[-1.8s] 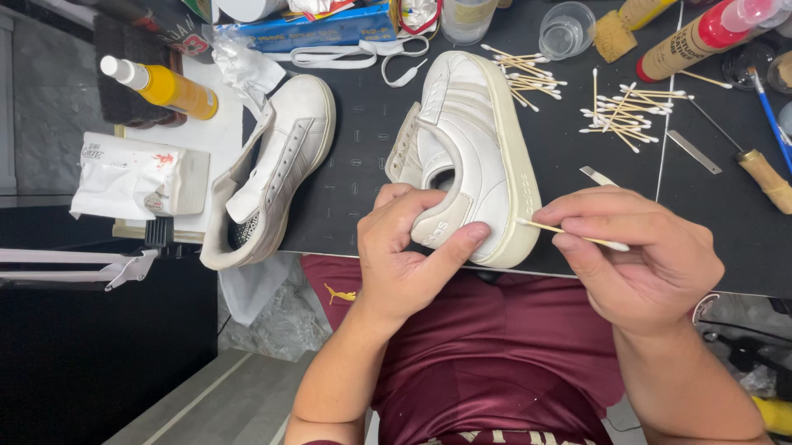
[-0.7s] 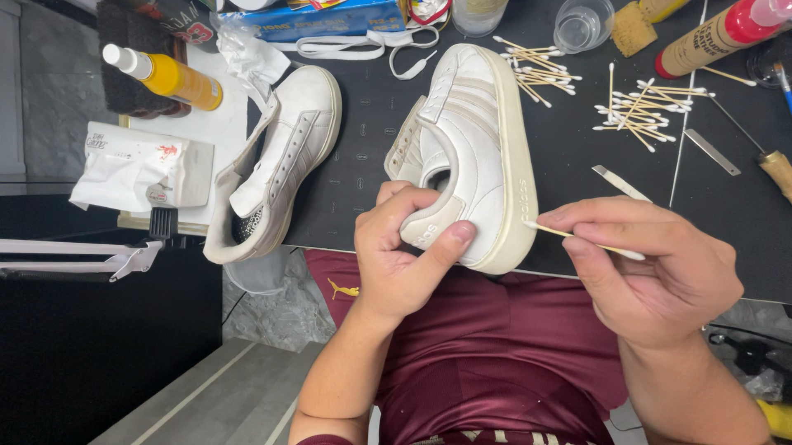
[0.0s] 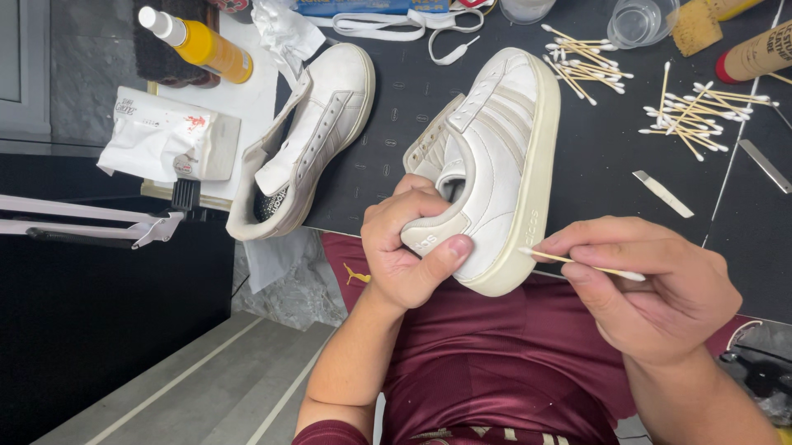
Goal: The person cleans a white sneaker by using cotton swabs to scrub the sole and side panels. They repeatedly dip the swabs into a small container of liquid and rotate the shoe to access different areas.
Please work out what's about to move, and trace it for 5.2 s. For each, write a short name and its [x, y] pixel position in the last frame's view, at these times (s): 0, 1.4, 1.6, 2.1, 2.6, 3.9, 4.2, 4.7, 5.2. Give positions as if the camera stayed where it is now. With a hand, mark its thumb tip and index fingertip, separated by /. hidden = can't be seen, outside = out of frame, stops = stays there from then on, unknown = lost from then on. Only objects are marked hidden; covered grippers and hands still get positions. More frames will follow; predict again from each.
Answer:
white sneaker with beige stripes: [497, 171] [419, 210] [427, 203] [469, 204] [526, 164] [514, 163] [502, 169] [465, 178] [467, 180]
wooden cotton swab: [582, 263] [714, 18] outside [686, 2] [643, 148] [598, 143] [593, 133] [595, 138] [573, 168]
left hand: [468, 246]/[454, 220] [374, 282]/[369, 214] [382, 276]/[373, 200] [447, 272]/[424, 193] [538, 133]/[494, 129] [558, 105]/[499, 114] [555, 101]/[497, 108] [525, 137]/[515, 128] [522, 135]/[520, 122]
right hand: [569, 259]/[586, 242] [729, 19]/[733, 17] [671, 15]/[675, 16] [670, 12]/[672, 12] [651, 147]/[663, 141] [591, 138]/[603, 137] [589, 127]/[598, 133] [587, 129]/[601, 133] [562, 159]/[575, 158]

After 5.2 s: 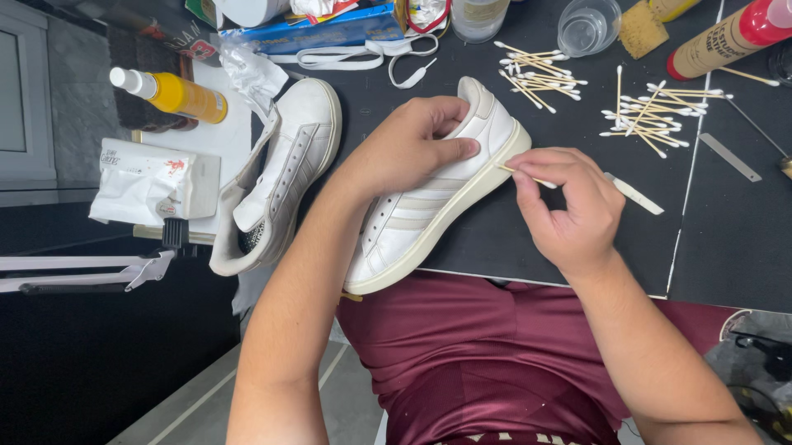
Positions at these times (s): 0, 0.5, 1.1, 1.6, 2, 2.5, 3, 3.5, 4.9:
white sneaker with beige stripes: [433, 195] [435, 199] [438, 206] [449, 208] [441, 201] [439, 198] [446, 191] [446, 192] [439, 186]
wooden cotton swab: [530, 177] [538, 165] [507, 192] [637, 69] [609, 2] [616, 42] [544, 149] [515, 160] [482, 221]
left hand: [479, 148]/[478, 134] [473, 169]/[480, 132] [477, 159]/[477, 133] [476, 168]/[468, 120] [468, 155]/[465, 124] [458, 143]/[461, 120] [459, 139]/[461, 107] [457, 138]/[461, 108] [448, 136]/[448, 108]
right hand: [519, 169]/[530, 167] [519, 166]/[531, 157] [497, 190]/[501, 181] [626, 63]/[634, 60] [620, 1]/[625, 3] [609, 49]/[615, 45] [533, 147]/[523, 137] [503, 163]/[507, 150] [475, 226]/[473, 213]

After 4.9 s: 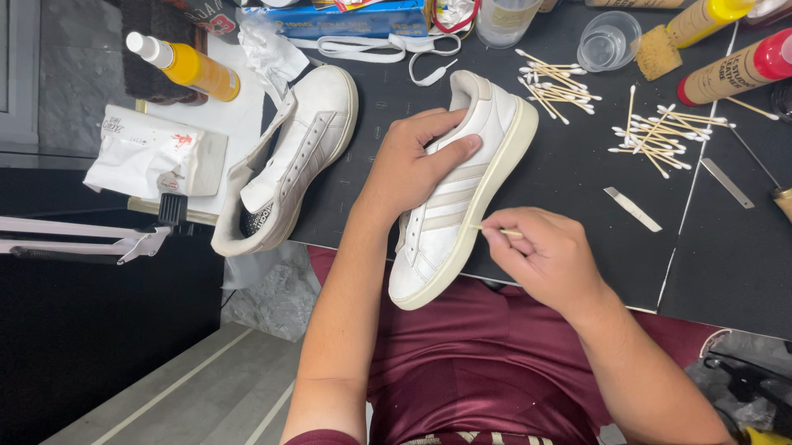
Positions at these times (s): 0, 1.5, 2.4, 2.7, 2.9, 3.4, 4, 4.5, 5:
white sneaker with beige stripes: [460, 192] [460, 188] [472, 188] [471, 185] [465, 176] [465, 172] stops
wooden cotton swab: [499, 230] [544, 193] [635, 37] [653, 52] [557, 184] [507, 238] [506, 233] stops
left hand: [477, 143]/[478, 116] [473, 140]/[477, 111] [489, 141]/[494, 108] [480, 128]/[483, 102] [470, 117]/[465, 91] stops
right hand: [492, 235]/[491, 222] [537, 193]/[537, 185] [637, 36]/[648, 37] [646, 50]/[650, 52] [553, 186]/[551, 177] [500, 237]/[501, 229] [499, 228]/[504, 224] stops

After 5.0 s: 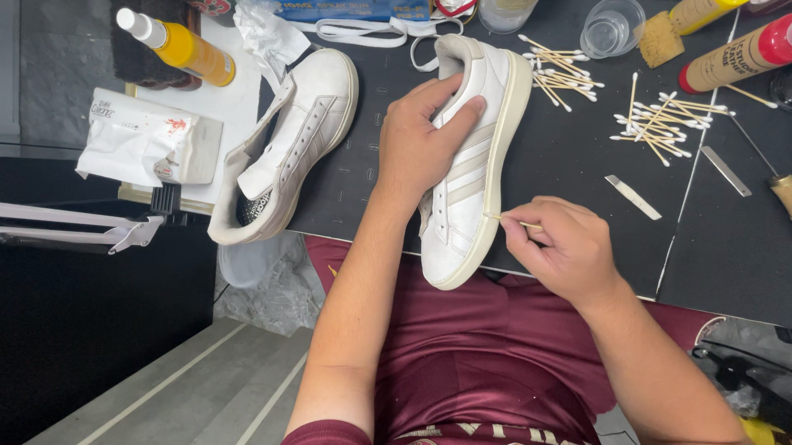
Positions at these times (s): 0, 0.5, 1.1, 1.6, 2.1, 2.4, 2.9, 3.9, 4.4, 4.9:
wooden cotton swab: [514, 221] [503, 245] [653, 27] [632, 33] [633, 36] [634, 49] [504, 254] [500, 257] [486, 243] [552, 221]
left hand: [478, 105]/[475, 77] [478, 104]/[472, 77] [484, 105]/[476, 77] [483, 104]/[477, 76] [484, 105]/[476, 78] [482, 103]/[474, 76] [478, 102]/[472, 76] [480, 102]/[473, 76] [478, 103]/[472, 76] [476, 130]/[473, 113]
right hand: [503, 221]/[510, 217] [495, 250]/[502, 247] [645, 23]/[655, 33] [626, 31]/[636, 37] [625, 34]/[634, 37] [626, 43]/[631, 53] [496, 259]/[502, 251] [492, 260]/[497, 248] [490, 248]/[497, 235] [553, 227]/[557, 212]

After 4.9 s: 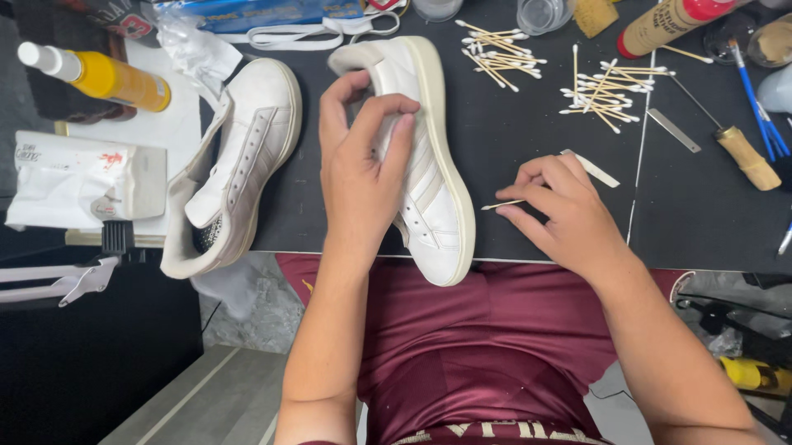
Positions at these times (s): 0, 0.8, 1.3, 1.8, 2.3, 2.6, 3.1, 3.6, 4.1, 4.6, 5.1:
white sneaker with beige stripes: [424, 161] [437, 173] [423, 145] [456, 133] stops
wooden cotton swab: [507, 204] [501, 224] [501, 224] hidden hidden hidden hidden hidden hidden hidden hidden
thin metal blade strip: [592, 168] [497, 232] [448, 218] [415, 215] [424, 209] [424, 209] [427, 213] [428, 211] [425, 218] stops
left hand: [414, 124]/[407, 108] [433, 171]/[434, 123] [379, 262]/[361, 159] [426, 235]/[405, 174] [433, 233]/[406, 171] [432, 233]/[407, 173] [432, 234]/[409, 174] [432, 233]/[410, 173] [433, 232]/[410, 171] [434, 232]/[414, 172] [436, 237]/[416, 174]
right hand: [510, 209]/[512, 194] [506, 230]/[509, 221] [456, 224]/[455, 212] [441, 210]/[429, 198] [444, 203]/[440, 193] [444, 203]/[440, 193] [448, 207]/[441, 197] [447, 206]/[443, 196] [451, 221]/[435, 207] [456, 217]/[443, 206] [452, 216]/[434, 206]

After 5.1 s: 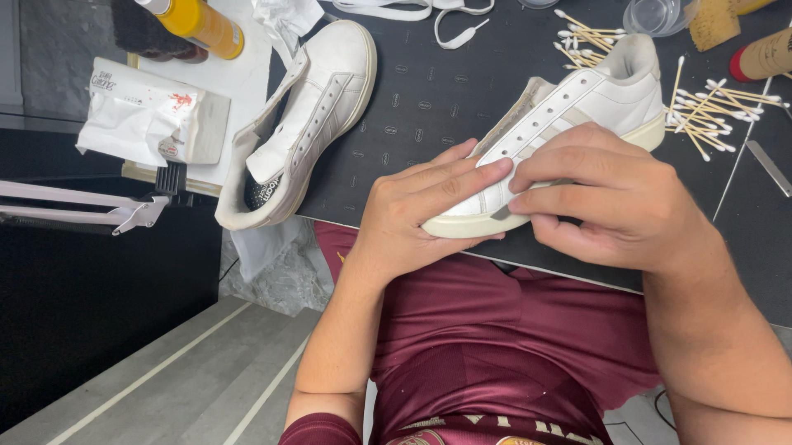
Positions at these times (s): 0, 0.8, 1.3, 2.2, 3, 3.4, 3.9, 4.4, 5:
white sneaker with beige stripes: [557, 124] [556, 119] [555, 119] [554, 120] [555, 115] [550, 116] [570, 91] [569, 80] [569, 80]
left hand: [505, 233]/[506, 164] [503, 230]/[505, 160] [504, 230]/[506, 161] [503, 232]/[505, 158] [504, 233]/[505, 157] [503, 228]/[504, 152] [460, 203]/[447, 132] [465, 190]/[450, 121] [464, 191]/[453, 123]
right hand: [529, 215]/[518, 202] [522, 218]/[520, 202] [520, 219]/[515, 202] [520, 211]/[517, 198] [515, 214]/[510, 197] [523, 208]/[512, 195] [471, 174]/[451, 165] [478, 145]/[451, 147] [479, 145]/[453, 147]

